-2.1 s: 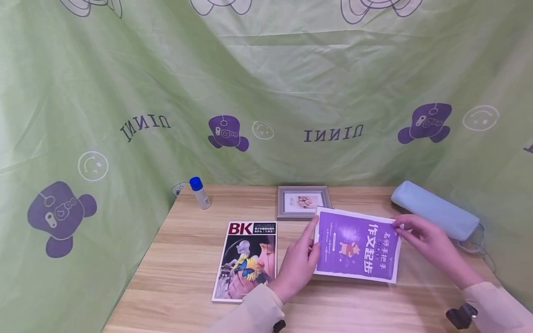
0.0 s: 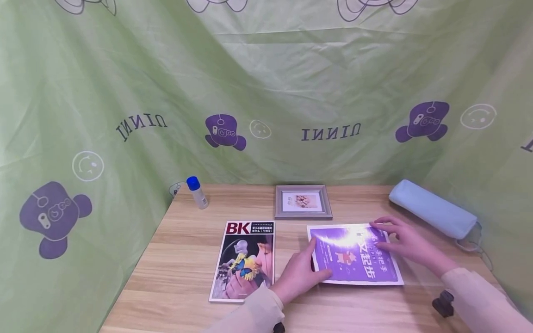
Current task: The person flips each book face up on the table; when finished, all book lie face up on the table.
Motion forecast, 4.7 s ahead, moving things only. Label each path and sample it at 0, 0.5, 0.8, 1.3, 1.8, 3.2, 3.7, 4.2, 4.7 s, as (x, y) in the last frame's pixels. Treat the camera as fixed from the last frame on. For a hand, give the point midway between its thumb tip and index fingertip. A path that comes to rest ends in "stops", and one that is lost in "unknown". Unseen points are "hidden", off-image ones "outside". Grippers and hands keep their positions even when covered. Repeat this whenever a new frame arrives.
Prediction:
left hand: (324, 255) (323, 259) (322, 263) (322, 264) (322, 265) (317, 241) (320, 246) (320, 247) (320, 251)
right hand: (376, 237) (370, 239) (367, 241) (366, 241) (366, 241) (381, 262) stops

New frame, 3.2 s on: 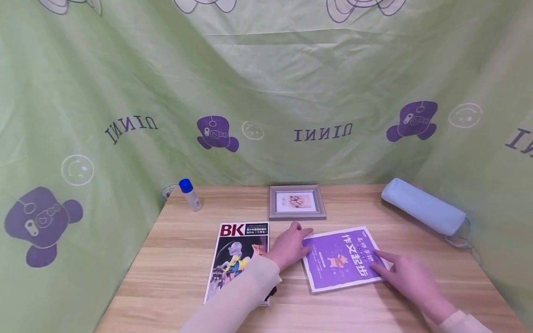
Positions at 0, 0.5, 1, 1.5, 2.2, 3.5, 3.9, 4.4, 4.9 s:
left hand: (312, 241) (314, 246) (314, 247) (314, 251) (315, 259) (315, 276) (316, 280) (318, 284) (323, 290)
right hand: (374, 261) (375, 263) (375, 261) (376, 259) (376, 255) (374, 248) (372, 247) (369, 243) (365, 240)

